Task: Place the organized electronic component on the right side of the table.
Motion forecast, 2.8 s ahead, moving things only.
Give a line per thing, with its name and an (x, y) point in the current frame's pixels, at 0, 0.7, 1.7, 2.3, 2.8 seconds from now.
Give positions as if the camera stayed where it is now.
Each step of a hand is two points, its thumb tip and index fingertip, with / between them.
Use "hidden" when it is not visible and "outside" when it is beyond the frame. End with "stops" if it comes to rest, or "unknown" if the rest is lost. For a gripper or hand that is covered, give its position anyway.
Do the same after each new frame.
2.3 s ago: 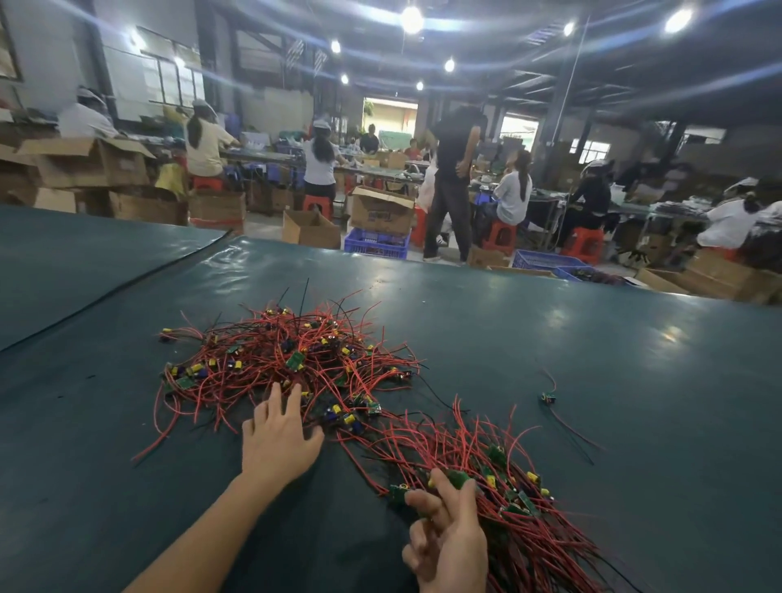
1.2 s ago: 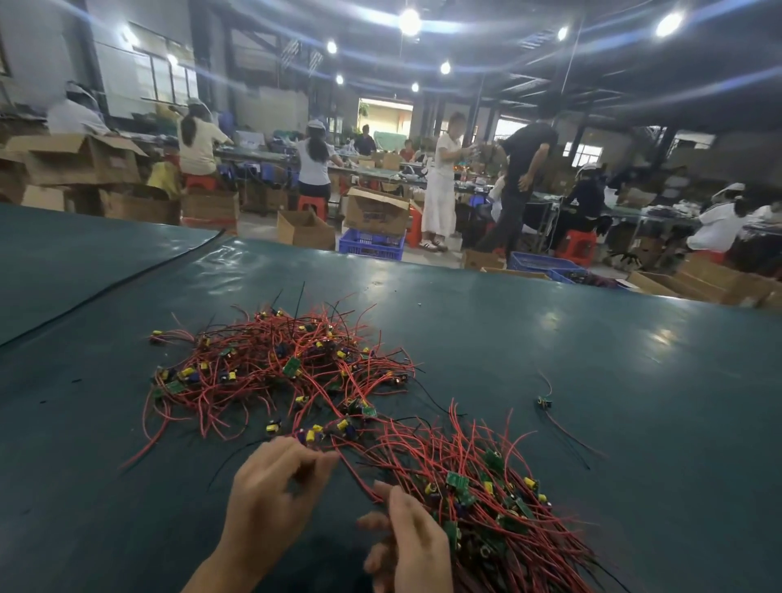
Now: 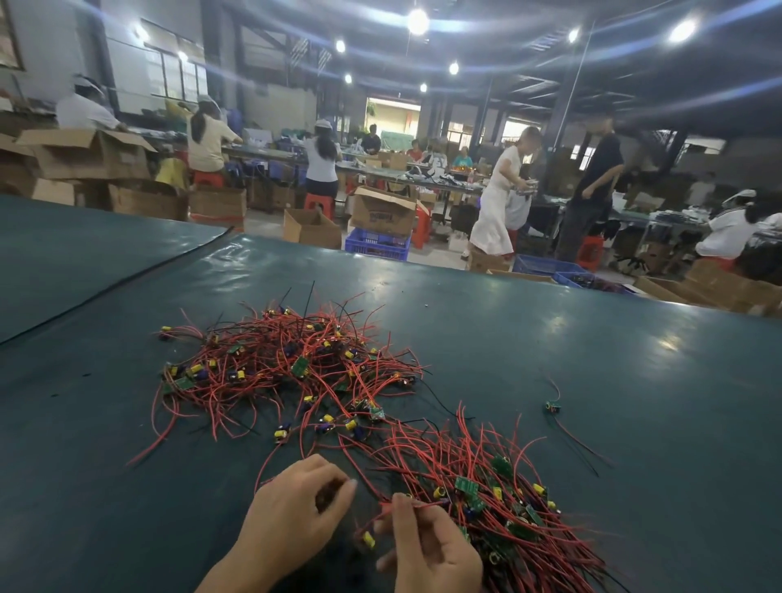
green circuit board with red and black wires: (365, 538) hidden hidden (389, 484) (376, 495)
left hand: (357, 475)/(353, 487) (388, 497)/(384, 507) (382, 491)/(342, 484) (382, 489)/(388, 485) (368, 468)/(386, 486)
right hand: (392, 496)/(381, 518) (417, 491)/(411, 498) (394, 493)/(384, 501) (397, 496)/(399, 493) (377, 499)/(377, 508)

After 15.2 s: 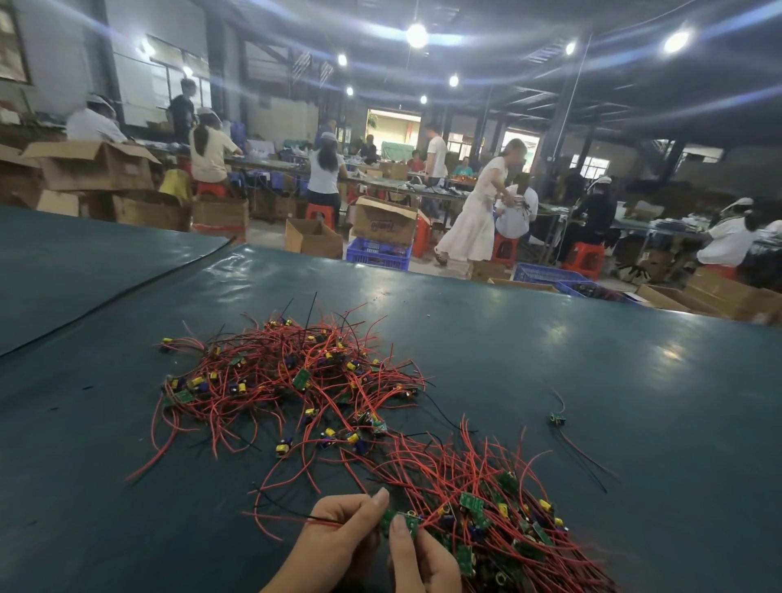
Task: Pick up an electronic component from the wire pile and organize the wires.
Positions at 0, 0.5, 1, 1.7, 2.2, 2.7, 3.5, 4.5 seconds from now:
green circuit board with red and black wires: hidden hidden hidden (396, 520) (368, 501) (340, 467) (410, 551) (391, 498)

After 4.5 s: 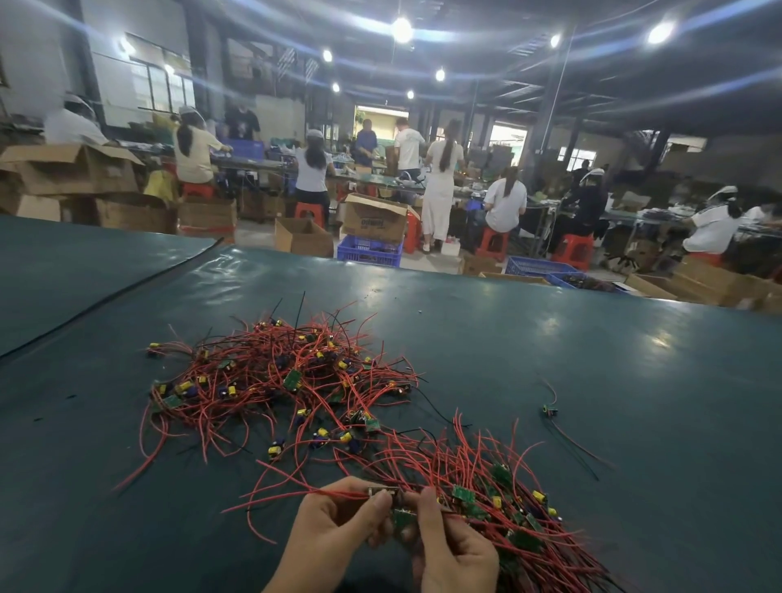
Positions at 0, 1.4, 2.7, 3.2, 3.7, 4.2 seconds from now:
green circuit board with red and black wires: (386, 495) (484, 491) stops
yellow and blue component with red wires: (275, 450) hidden (348, 485) (392, 525) (415, 502) (382, 511)
left hand: (389, 499)/(392, 506) (317, 474)/(309, 442) (357, 487)/(365, 456) (392, 524)/(374, 534) (351, 461)/(381, 545) (367, 479)/(384, 501)
right hand: (418, 489)/(402, 506) (435, 504)/(438, 486) (387, 515)/(388, 503) (401, 504)/(396, 520) (440, 498)/(428, 500) (402, 506)/(391, 522)

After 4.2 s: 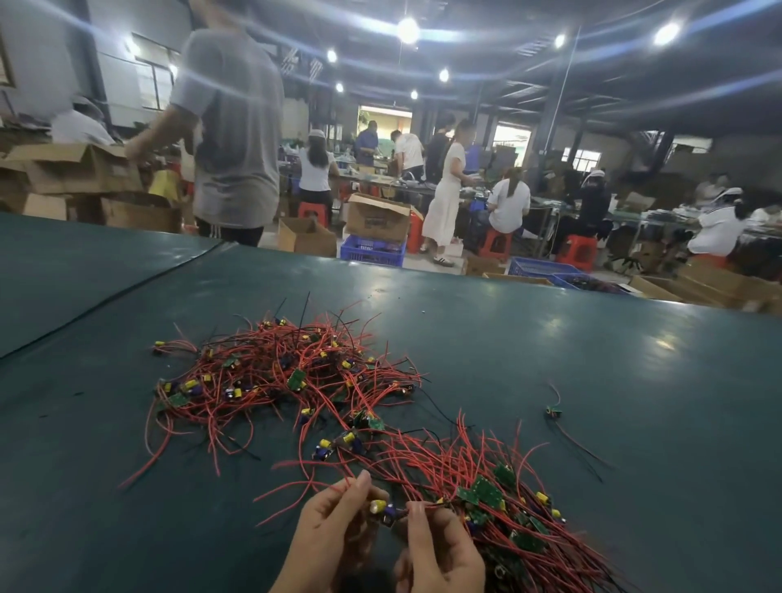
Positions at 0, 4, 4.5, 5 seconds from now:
yellow and blue component with red wires: (385, 511) hidden (365, 484) (345, 459)

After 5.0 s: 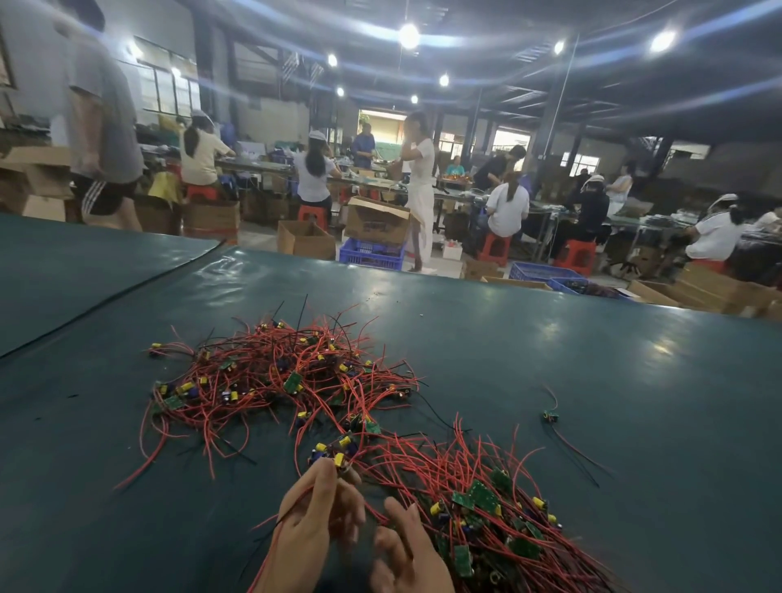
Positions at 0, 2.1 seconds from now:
yellow and blue component with red wires: (341, 462) (460, 515)
left hand: (336, 463)/(363, 490) (312, 479)/(297, 443)
right hand: (394, 527)/(396, 496) (491, 508)/(434, 529)

